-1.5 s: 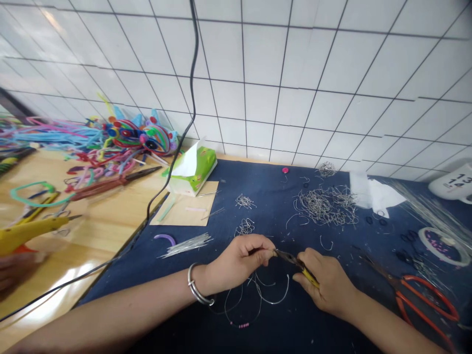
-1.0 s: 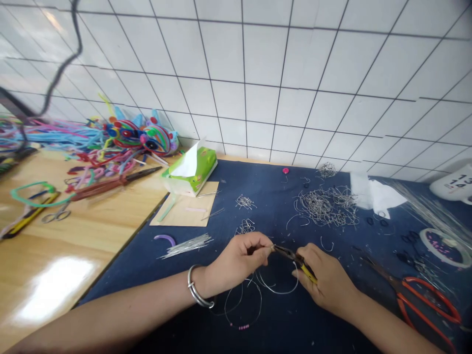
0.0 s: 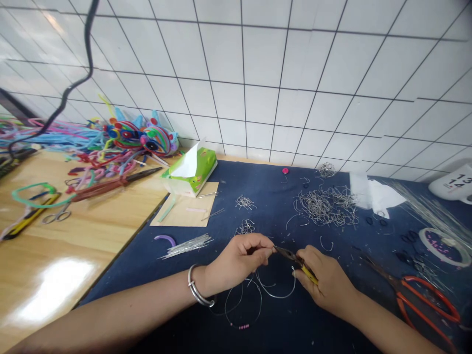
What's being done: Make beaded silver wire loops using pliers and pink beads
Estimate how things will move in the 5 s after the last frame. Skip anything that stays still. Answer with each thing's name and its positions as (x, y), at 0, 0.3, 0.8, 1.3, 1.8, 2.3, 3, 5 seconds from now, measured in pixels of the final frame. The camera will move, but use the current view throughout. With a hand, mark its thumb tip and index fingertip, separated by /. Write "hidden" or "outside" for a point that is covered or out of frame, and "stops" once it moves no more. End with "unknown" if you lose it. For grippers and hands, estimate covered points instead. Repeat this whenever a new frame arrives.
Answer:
yellow-handled pliers: (299, 263) (300, 262) (299, 263) (301, 263) (302, 261) (299, 264) (311, 282) (321, 289)
right hand: (297, 272)/(297, 263) (297, 274)/(297, 265) (300, 271)/(300, 260) (299, 272)/(298, 263) (299, 270)/(299, 256) (298, 273)/(298, 261) (320, 352)/(306, 271) unknown

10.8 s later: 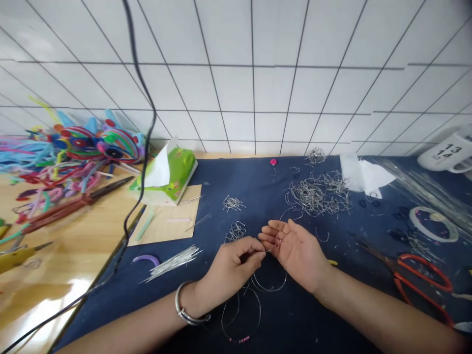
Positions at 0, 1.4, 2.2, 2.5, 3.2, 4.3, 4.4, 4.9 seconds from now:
curved silver wire loop: (269, 271) (270, 284) (270, 284) (270, 286) (270, 284) (249, 301) stops
small handful of pink beads: (278, 241) (274, 258) (273, 257) (273, 258) (273, 256) (271, 251) stops
left hand: (262, 254)/(264, 259) (265, 260)/(268, 262) (264, 259)/(264, 265) (260, 261)/(261, 268) (263, 260)/(267, 262) (249, 271)/(246, 280) (249, 271)/(246, 280) (254, 272)/(251, 280)
right hand: (291, 221)/(274, 224) (292, 225)/(263, 233) stops

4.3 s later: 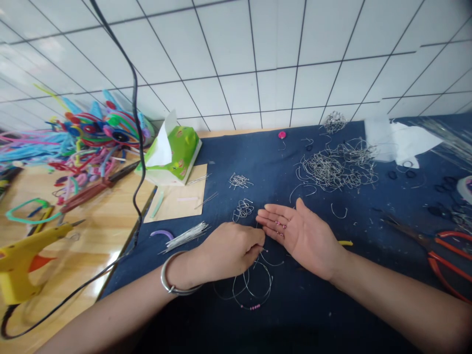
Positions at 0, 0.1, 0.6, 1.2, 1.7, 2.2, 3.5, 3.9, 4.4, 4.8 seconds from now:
curved silver wire loop: (258, 274) (258, 274) (257, 276) (241, 288) (270, 256) (271, 249) (272, 250) (271, 255) (258, 261) (272, 250)
left hand: (257, 246)/(255, 254) (257, 246)/(255, 254) (263, 247)/(260, 255) (265, 248)/(277, 244) (267, 229)/(274, 230) (263, 229)/(272, 233) (261, 231)/(265, 238) (268, 228)/(272, 233) (269, 232)/(274, 232) (265, 230)/(272, 234)

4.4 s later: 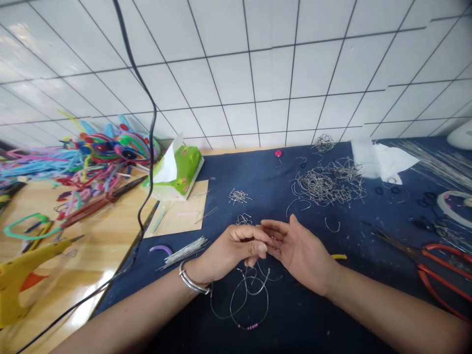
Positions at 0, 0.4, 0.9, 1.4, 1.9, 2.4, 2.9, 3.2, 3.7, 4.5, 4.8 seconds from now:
curved silver wire loop: (256, 274) (269, 264) (269, 263) (269, 264) (268, 266) (246, 278) (269, 273) (267, 264) stops
left hand: (266, 245)/(271, 245) (262, 243)/(269, 247) (259, 242)/(264, 248) (257, 242)/(263, 248) (264, 242)/(268, 248) (263, 248)/(270, 246) (267, 248)/(273, 251) (263, 245)/(271, 247) (258, 240)/(263, 245) (257, 241)/(259, 249) (257, 242)/(258, 251)

